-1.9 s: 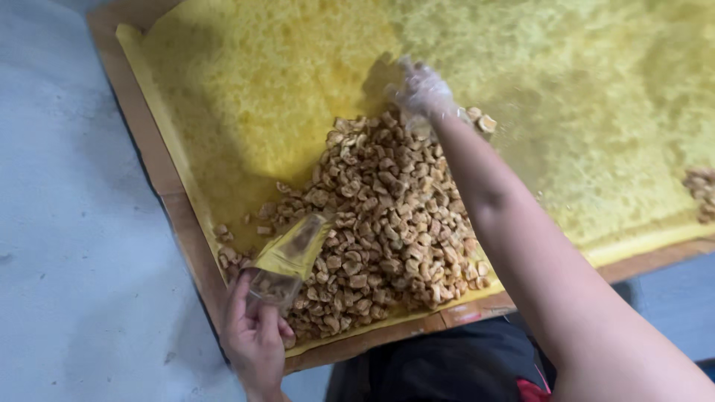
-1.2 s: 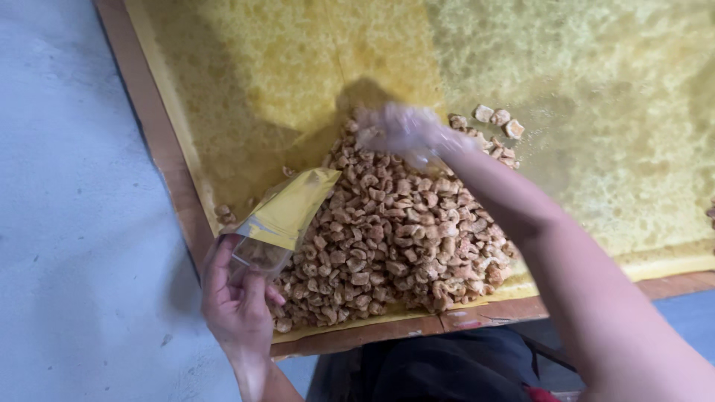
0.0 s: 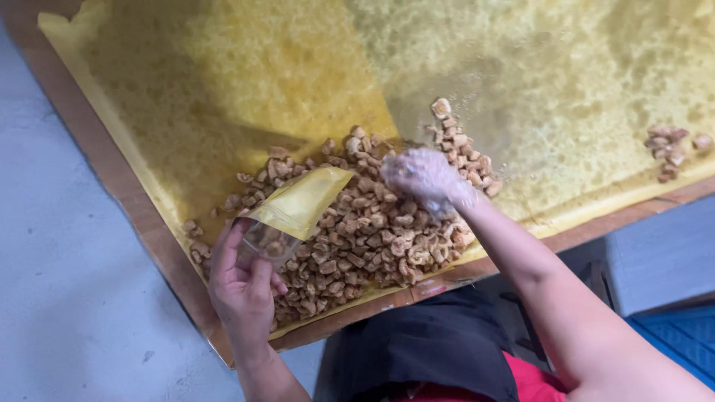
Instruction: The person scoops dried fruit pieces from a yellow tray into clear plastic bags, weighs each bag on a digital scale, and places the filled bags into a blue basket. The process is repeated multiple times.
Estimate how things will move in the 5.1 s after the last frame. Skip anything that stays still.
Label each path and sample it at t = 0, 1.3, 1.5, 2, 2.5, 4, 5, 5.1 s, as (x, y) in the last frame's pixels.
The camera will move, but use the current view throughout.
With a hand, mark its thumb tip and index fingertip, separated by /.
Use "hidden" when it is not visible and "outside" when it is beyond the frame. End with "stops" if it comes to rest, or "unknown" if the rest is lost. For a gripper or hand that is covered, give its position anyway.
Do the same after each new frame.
clear plastic pouch: (293, 214) (340, 250) (332, 258) (330, 261) (389, 248) (386, 254) (421, 237) (426, 221)
left hand: (263, 253)/(246, 219) (314, 274)/(309, 241) (306, 286)/(299, 250) (307, 289)/(298, 251) (358, 271)/(361, 233) (356, 278)/(359, 240) (414, 252)/(403, 205) (429, 240)/(406, 190)
right hand: (386, 182)/(381, 161) (477, 201)/(465, 214) (464, 210)/(478, 222) (431, 190)/(433, 184) (504, 192)/(495, 186) (493, 206)/(488, 219) (524, 197)/(481, 180) (528, 202)/(484, 185)

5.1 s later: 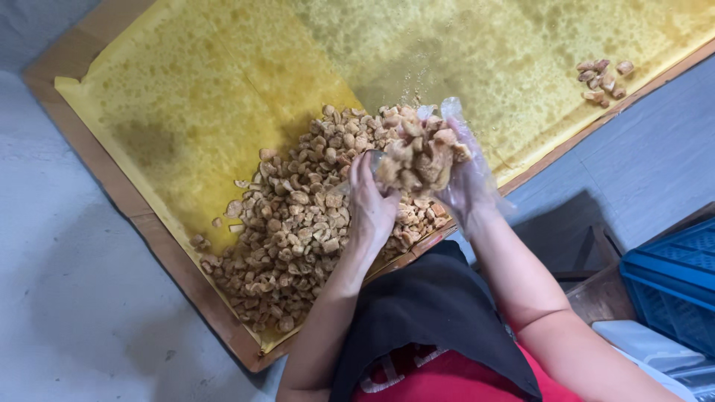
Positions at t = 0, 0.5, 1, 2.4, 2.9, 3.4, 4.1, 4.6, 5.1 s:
clear plastic pouch: (388, 176) (393, 176) (390, 172) (397, 178) (365, 192) (365, 218) (390, 193) (392, 188) (384, 207)
handful of dried fruit pieces: (427, 153) (412, 150) (410, 141) hidden hidden hidden hidden hidden hidden
handful of dried fruit pieces: hidden hidden hidden hidden hidden (412, 168) (432, 159) (416, 171) hidden
left hand: (395, 193)/(364, 154) (407, 187)/(370, 150) (405, 189)/(372, 149) (393, 201)/(371, 164) (363, 218)/(336, 185) (361, 239)/(344, 193) (387, 217)/(369, 171) (401, 204)/(376, 168) (378, 222)/(370, 181)
right hand: (454, 121)/(417, 121) (450, 115)/(423, 105) (433, 116)/(421, 99) (563, 137)/(558, 119) (390, 182)/(402, 152) (410, 177)/(407, 164) (431, 164)/(430, 148) (436, 161)/(406, 155) (450, 154)/(447, 113)

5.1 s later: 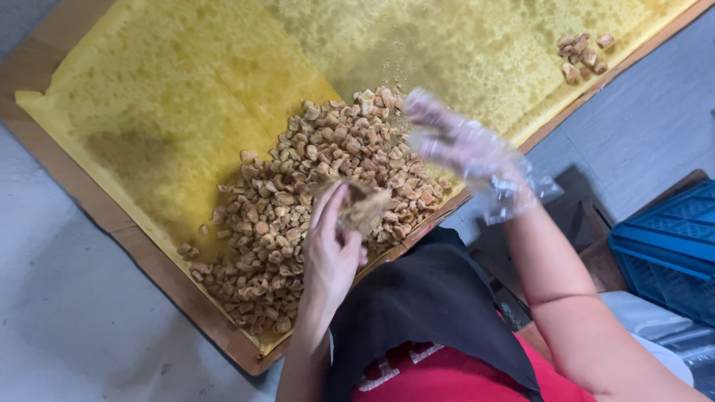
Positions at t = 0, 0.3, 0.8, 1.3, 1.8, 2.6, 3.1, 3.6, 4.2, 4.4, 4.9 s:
clear plastic pouch: (357, 208) (325, 215) (316, 240) (351, 194) (337, 209) (298, 223) (312, 221) (363, 217) (360, 220) (352, 228) (352, 225)
handful of dried fruit pieces: hidden hidden (405, 189) (360, 181) hidden hidden hidden hidden hidden hidden hidden
left hand: (352, 223)/(341, 183) (319, 238)/(308, 188) (308, 278)/(293, 228) (359, 219)/(334, 178) (330, 226)/(319, 190) (291, 252)/(280, 215) (298, 248)/(295, 209) (345, 242)/(343, 205) (343, 246)/(334, 211) (339, 257)/(327, 222) (346, 262)/(343, 213)
right hand: (416, 150)/(413, 109) (444, 186)/(446, 175) (390, 159)/(385, 165) (397, 153)/(363, 164) (426, 94)/(427, 111) (299, 146)/(300, 141) (368, 116)/(349, 120) (510, 119)/(510, 120) (455, 81)/(462, 75) (398, 93)/(406, 78) (389, 163)/(385, 157)

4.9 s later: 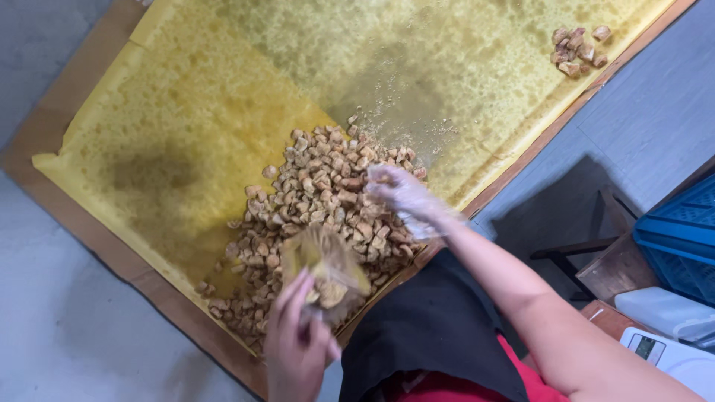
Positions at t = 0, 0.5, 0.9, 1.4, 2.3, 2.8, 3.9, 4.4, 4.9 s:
clear plastic pouch: (324, 271) (313, 277) (299, 297) (277, 287) (344, 324) (438, 332) (492, 345) outside outside
left hand: (321, 309)/(313, 261) (328, 261)/(313, 226) (312, 273)/(305, 238) (290, 292)/(279, 257) (336, 288)/(342, 251) (379, 277)/(396, 244) (412, 289)/(433, 252) (613, 396)/(648, 390) outside
right hand: (368, 191)/(364, 185) (332, 234)/(320, 219) (402, 178)/(402, 176) (388, 194)/(386, 176) (406, 257)/(399, 218) (519, 264)/(519, 247) (446, 291)/(461, 276) outside outside

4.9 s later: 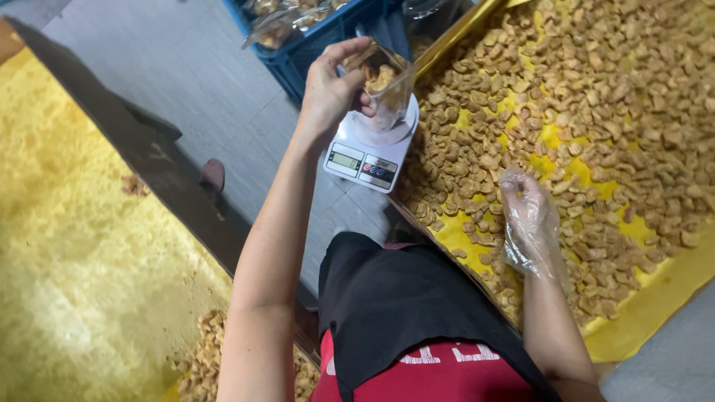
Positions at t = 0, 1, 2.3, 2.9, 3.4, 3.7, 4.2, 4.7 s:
clear plastic pouch: (383, 89) (435, 93) (435, 93) (435, 93) (445, 165) (434, 173) (426, 167) (418, 172)
left hand: (364, 76)/(370, 42) (344, 161)/(328, 115) (220, 335)/(208, 345) (391, 93)/(389, 68) (441, 83)/(423, 85) (425, 111)/(414, 102) (444, 88)/(433, 84) (395, 101)/(385, 104)
right hand: (504, 184)/(509, 179) (476, 180)/(479, 169) (477, 171)/(481, 163) (482, 179)/(487, 169) (474, 92)/(449, 82) (458, 94)/(447, 88) (456, 94)/(443, 89) (461, 108)/(453, 98)

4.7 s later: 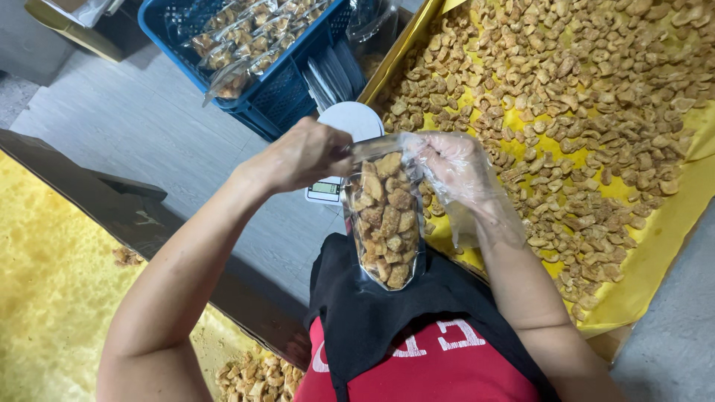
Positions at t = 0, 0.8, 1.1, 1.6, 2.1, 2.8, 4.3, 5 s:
clear plastic pouch: (384, 212) (327, 173) (280, 72) (286, 111) (286, 111) (286, 111) hidden hidden
clear plastic pouch: hidden hidden hidden hidden hidden (293, 215) outside outside
left hand: (352, 157)/(345, 161) (290, 150)/(317, 129) (262, 74)/(272, 39) (318, 131)/(301, 95) (343, 144)/(338, 146) (282, 246)/(284, 242) outside outside
right hand: (411, 150)/(402, 143) (410, 153)/(401, 153) (448, 188)/(443, 176) (459, 188)/(455, 184) (470, 194)/(470, 189) (404, 215)/(395, 205) outside outside

